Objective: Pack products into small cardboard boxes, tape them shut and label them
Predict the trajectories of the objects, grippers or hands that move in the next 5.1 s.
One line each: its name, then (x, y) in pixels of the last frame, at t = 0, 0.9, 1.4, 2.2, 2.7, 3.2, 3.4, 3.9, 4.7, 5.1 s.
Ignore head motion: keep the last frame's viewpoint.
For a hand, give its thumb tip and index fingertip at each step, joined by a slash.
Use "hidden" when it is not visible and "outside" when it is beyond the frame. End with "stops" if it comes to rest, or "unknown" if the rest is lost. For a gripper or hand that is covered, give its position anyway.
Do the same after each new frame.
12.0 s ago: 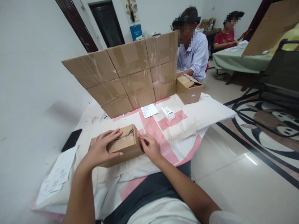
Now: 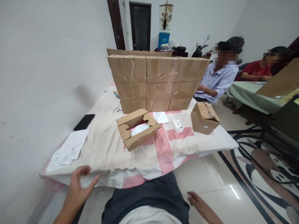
long cardboard box: (138, 129) (137, 126) (138, 126) (137, 121) stops
left hand: (98, 176)/(87, 170) (124, 118)/(117, 112) (125, 129)/(128, 124) (178, 138)/(179, 124) (179, 132)/(177, 118) stops
right hand: (184, 181)/(182, 179) (154, 124)/(153, 118) (154, 124)/(153, 119) (188, 123)/(185, 124) (182, 122)/(181, 126) (178, 125)/(181, 126) (180, 123)/(183, 125) (181, 125)/(183, 129) (182, 128)/(186, 133) (182, 129)/(186, 133)

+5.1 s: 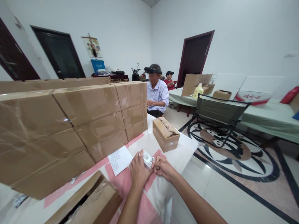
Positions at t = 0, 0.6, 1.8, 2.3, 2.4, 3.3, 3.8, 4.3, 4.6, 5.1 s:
long cardboard box: (89, 204) (89, 204) (89, 204) outside outside (70, 223) (69, 223) outside outside (72, 216)
strip of clear tape: (153, 162) (142, 190) outside outside outside (74, 204) (76, 204) (73, 206) (75, 205) (77, 199)
left hand: (151, 163)/(141, 150) (141, 194)/(141, 181) unknown
right hand: (152, 163)/(158, 162) (147, 202)/(153, 203) outside (84, 210)/(77, 196) (81, 213)/(75, 203) (92, 204)/(89, 198) (101, 210)/(99, 187) (104, 202)/(99, 185) (104, 201)/(99, 185) (104, 200)/(98, 184)

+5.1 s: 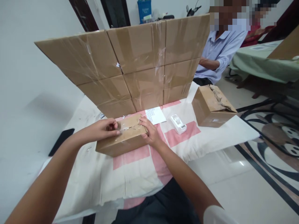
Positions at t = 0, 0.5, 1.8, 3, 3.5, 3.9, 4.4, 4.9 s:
long cardboard box: (124, 135) (123, 136) (127, 136) (113, 137) stops
white label sheet: (155, 116) (155, 116) (154, 116) (156, 121) (160, 130) (162, 130) (164, 128) (170, 124)
strip of clear tape: (126, 128) (125, 130) (116, 134) stops
left hand: (121, 133)/(115, 132) (119, 133)/(116, 123) (127, 143)/(121, 119) (152, 132)/(161, 133) (157, 133)/(160, 133) (164, 140)/(154, 126) (162, 139)/(152, 125) (164, 144)/(166, 141)
right hand: (142, 136)/(138, 125) (142, 135)/(137, 125) (150, 124)/(160, 114) (172, 118)/(166, 121) (178, 127)/(175, 122) (169, 135)/(168, 132) (169, 136)/(169, 131) (172, 135)/(175, 126)

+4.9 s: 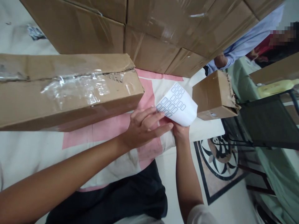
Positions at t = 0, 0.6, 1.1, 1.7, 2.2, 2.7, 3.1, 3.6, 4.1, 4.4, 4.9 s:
white label sheet: (178, 105) (167, 117) (166, 118) (162, 127) (159, 133) (156, 132) (150, 129) (147, 132) (152, 134) (153, 126) (155, 117)
left hand: (160, 127)/(167, 125) (156, 122)/(162, 114) (159, 122)/(163, 111) (160, 120)/(156, 119) (165, 123)/(154, 127) (162, 120)/(150, 124) (154, 119)/(146, 122) (147, 124)/(134, 132) (151, 124)/(140, 128) (150, 121)/(146, 121) (148, 111)/(148, 106)
right hand: (170, 118)/(176, 107) (168, 118)/(172, 112) (169, 117)/(167, 115) (180, 121)/(169, 113) (165, 120)/(162, 118) (158, 120)/(157, 120) (156, 116)/(155, 117) (157, 117)/(156, 118) (157, 118)/(156, 120) (159, 114)/(158, 116) (159, 113)/(156, 110)

